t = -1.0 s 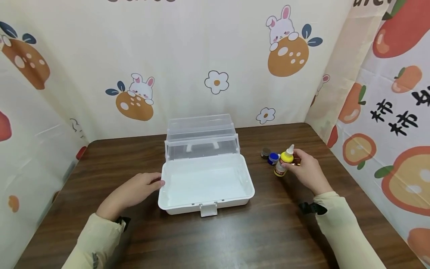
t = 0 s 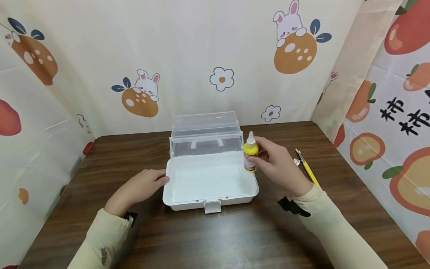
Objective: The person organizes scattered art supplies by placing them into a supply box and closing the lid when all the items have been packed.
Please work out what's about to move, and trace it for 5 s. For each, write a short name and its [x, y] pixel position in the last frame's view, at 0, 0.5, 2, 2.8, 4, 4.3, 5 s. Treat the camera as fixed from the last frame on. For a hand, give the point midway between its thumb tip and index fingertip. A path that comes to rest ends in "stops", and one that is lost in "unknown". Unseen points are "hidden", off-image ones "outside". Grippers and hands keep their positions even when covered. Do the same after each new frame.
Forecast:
yellow squeeze bottle: [251, 154] [231, 170] [205, 190] [214, 190] stops
yellow paint tube: hidden [289, 160] [289, 160] hidden [288, 158] [291, 158] [276, 144]
right hand: [250, 152] [228, 167] [204, 191] [273, 146] [294, 163] [297, 164] [282, 150]

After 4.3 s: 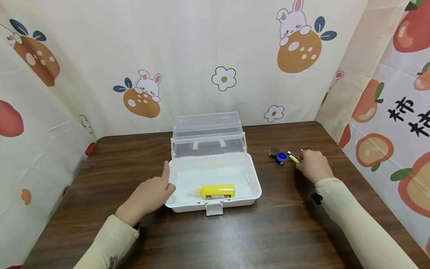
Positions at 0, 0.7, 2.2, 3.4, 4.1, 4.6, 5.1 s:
yellow paint tube: [295, 159] [279, 145] [233, 151] stops
brown paint tube: [294, 155] [294, 155] [294, 155] [294, 155] [291, 155] [292, 151] [278, 142]
right hand: [301, 165] [285, 151] [236, 156] [286, 141] [295, 158] [294, 155] [276, 146]

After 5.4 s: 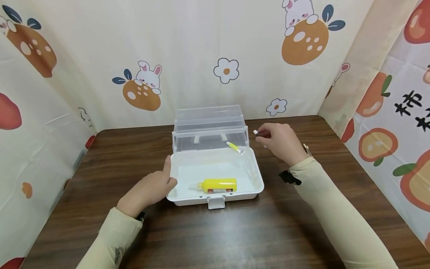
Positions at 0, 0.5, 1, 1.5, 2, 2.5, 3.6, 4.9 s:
brown paint tube: [261, 134] [232, 142] [213, 149] [208, 149] [207, 149] [210, 152] stops
thick yellow paintbrush: [318, 172] [318, 172] [318, 172] [318, 172] [318, 172] [318, 172] [317, 169] [295, 142]
right hand: [258, 138] [230, 146] [211, 152] [205, 153] [206, 152] [242, 135] [315, 167] [296, 143]

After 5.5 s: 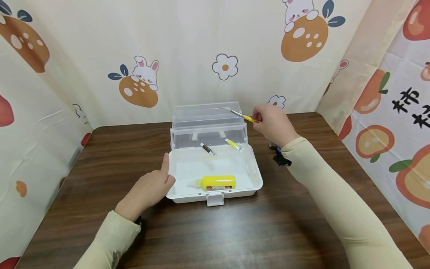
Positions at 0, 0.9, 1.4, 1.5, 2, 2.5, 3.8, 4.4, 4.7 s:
thick yellow paintbrush: [257, 121] [216, 115] [210, 118] [210, 118] [208, 122] stops
thin yellow paintbrush: hidden [308, 158] [308, 158] [308, 158] [308, 158] hidden [313, 157] [289, 138] [259, 133]
right hand: [256, 123] [211, 117] [206, 119] [206, 120] [212, 120] [278, 127] [314, 158] [289, 139] [260, 133]

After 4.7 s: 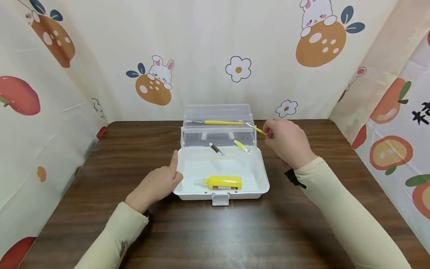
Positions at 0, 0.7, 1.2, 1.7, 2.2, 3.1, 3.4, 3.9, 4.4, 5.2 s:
thin yellow paintbrush: [268, 135] [232, 124] [222, 123] [220, 126] stops
brown paint pot: hidden hidden hidden hidden hidden [284, 146] [283, 143] [270, 120] [250, 105] [235, 108]
right hand: [269, 136] [229, 124] [217, 124] [216, 122] [261, 121] [284, 145] [281, 142] [267, 121] [248, 105] [234, 107]

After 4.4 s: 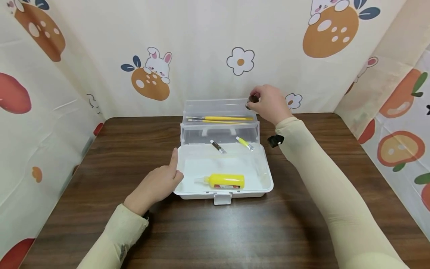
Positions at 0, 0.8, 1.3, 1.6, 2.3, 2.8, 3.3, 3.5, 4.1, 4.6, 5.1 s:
brown paint pot: [253, 101] [237, 103] stops
blue paint pot: [296, 152] [296, 152] [296, 152] [296, 152] [288, 140] [265, 109] [230, 98] [225, 100] [216, 106] stops
left hand: [176, 161] [176, 161] [176, 161] [176, 161] [175, 161] [175, 161] [175, 161] [175, 161] [175, 160] [178, 156] [183, 129]
right hand: [250, 101] [236, 103] [257, 106] [286, 131] [287, 140] [262, 109] [227, 99] [222, 101] [213, 100] [255, 99] [256, 128]

